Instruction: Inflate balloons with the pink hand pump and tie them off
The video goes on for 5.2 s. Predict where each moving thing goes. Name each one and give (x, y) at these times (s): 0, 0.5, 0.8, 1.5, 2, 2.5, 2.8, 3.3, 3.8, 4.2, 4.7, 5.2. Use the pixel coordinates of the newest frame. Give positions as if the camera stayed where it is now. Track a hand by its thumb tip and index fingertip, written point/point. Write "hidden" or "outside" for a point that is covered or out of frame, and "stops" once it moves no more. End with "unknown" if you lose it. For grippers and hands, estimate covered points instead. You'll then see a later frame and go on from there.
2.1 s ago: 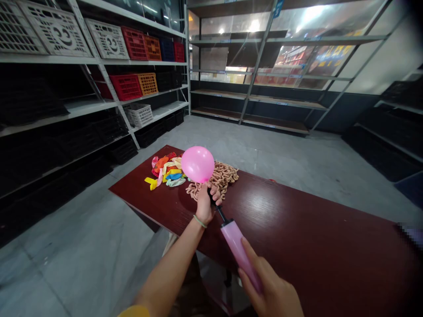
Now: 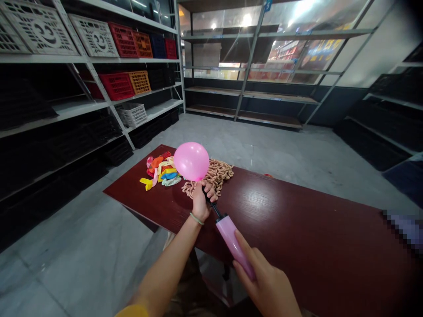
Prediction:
pink inflated balloon: (191, 161) (194, 164) (193, 160) (221, 163) (241, 171) (249, 203) (248, 207) (246, 221) (251, 234) (242, 244) (224, 230) (223, 223)
pink hand pump: (232, 240) (242, 241) (286, 238) (283, 223) (291, 231) (291, 231) (291, 231) (291, 231) (291, 231) (291, 231) (291, 231) hidden
left hand: (207, 181)/(206, 185) (209, 182)/(210, 187) (209, 182)/(212, 188) (223, 190)/(223, 198) (231, 198)/(228, 208) (229, 220)/(220, 229) (224, 214)/(215, 224) (209, 198)/(211, 201) (227, 210)/(227, 207) (211, 211)/(213, 208) (198, 202)/(197, 205) (198, 204)/(197, 205)
right hand: (240, 259)/(237, 231) (254, 269)/(250, 238) (293, 263)/(297, 236) (287, 239)/(292, 218) (271, 218)/(268, 198) (226, 220)/(220, 204) (224, 220)/(221, 209) (229, 209)/(225, 207) (230, 212)/(229, 215) (214, 218)/(215, 226) (214, 181)/(209, 183) (220, 167)/(218, 169)

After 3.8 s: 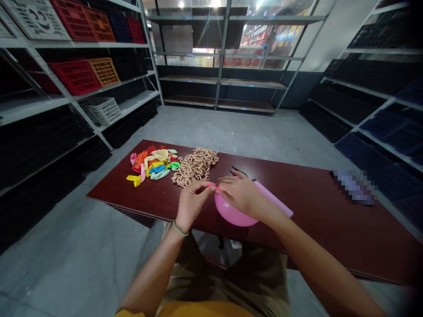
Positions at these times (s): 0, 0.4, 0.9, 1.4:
pink inflated balloon: (237, 203) (230, 212) (214, 205) (213, 199)
left hand: (215, 188)/(215, 186) (201, 191)/(203, 189) (189, 185)/(188, 189) (188, 187)/(188, 189)
right hand: (218, 190)/(218, 193) (205, 197)/(207, 204) (201, 167)/(197, 169) (205, 153)/(204, 155)

